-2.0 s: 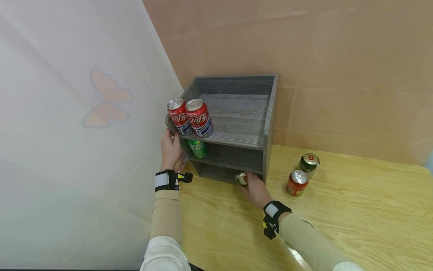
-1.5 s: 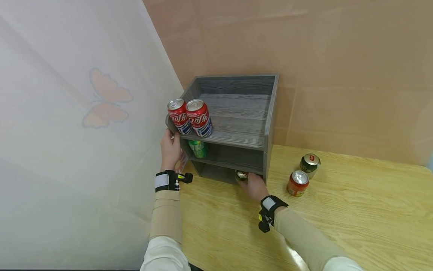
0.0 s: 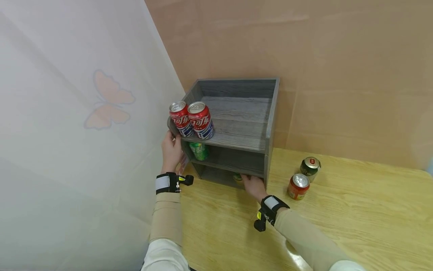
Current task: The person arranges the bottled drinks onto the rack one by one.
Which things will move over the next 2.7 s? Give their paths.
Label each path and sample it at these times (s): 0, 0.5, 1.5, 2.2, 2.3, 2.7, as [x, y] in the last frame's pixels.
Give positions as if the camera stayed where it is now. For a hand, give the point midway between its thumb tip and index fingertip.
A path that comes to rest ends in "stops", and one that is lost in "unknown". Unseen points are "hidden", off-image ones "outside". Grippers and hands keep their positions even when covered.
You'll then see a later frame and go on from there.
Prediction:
green and gold can: [238, 178] [233, 177] [223, 175] stops

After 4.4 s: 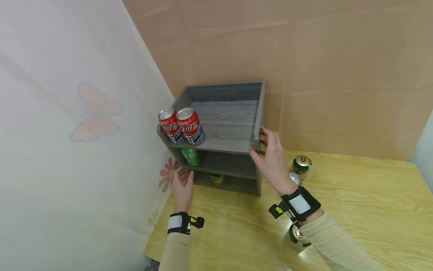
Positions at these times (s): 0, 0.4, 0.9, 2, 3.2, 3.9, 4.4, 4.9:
green and gold can: [217, 179] [217, 179] [216, 178] [210, 176] [202, 175] stops
left hand: [190, 170] [210, 178] [218, 177] [213, 173] [203, 171] stops

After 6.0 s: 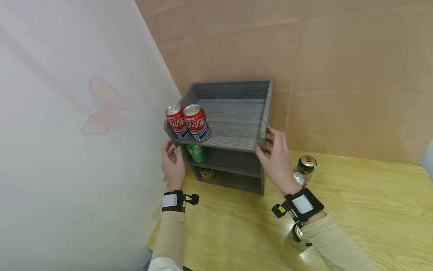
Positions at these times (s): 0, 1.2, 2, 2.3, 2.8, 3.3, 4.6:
green and cream can: [300, 236] [300, 236] [300, 236] [300, 236] [301, 234] [300, 231] [288, 210]
left hand: [176, 144] [176, 133] stops
right hand: [267, 137] [267, 140] [295, 191] [301, 216] [305, 237] [303, 237] [293, 208]

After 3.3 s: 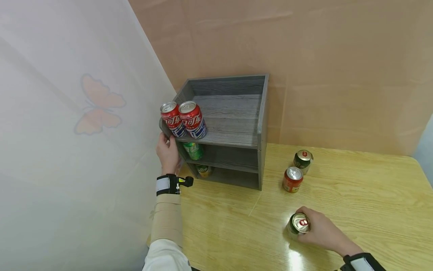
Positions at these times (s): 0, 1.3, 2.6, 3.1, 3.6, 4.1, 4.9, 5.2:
green and cream can: [298, 225] [286, 205] [282, 204] [281, 204] [266, 206] [249, 196] [239, 184] [239, 182]
right hand: [301, 230] [291, 203] [283, 206] [283, 207] [268, 209] [253, 200] [243, 188] [243, 184]

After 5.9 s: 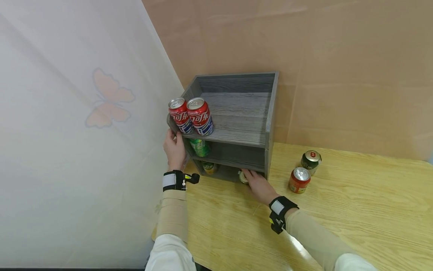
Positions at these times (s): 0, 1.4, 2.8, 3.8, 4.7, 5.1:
left hand: [180, 127] [180, 127] [180, 128] [180, 129] [179, 135] [184, 146]
right hand: [248, 179] [245, 174] [250, 179] [272, 142] [272, 131] [272, 131]

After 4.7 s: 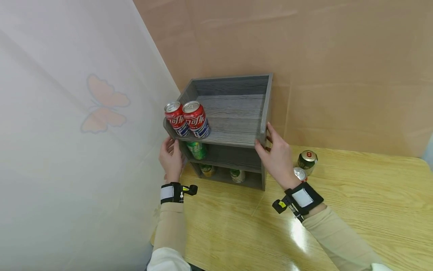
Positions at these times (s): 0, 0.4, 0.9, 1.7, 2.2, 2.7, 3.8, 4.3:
green and cream can: [237, 175] [237, 175] [237, 175] [237, 175] [237, 175] [236, 176] [235, 176] [228, 174]
left hand: [175, 138] [181, 149] [202, 162] [221, 172] [231, 172] [239, 170] [239, 171] [231, 168]

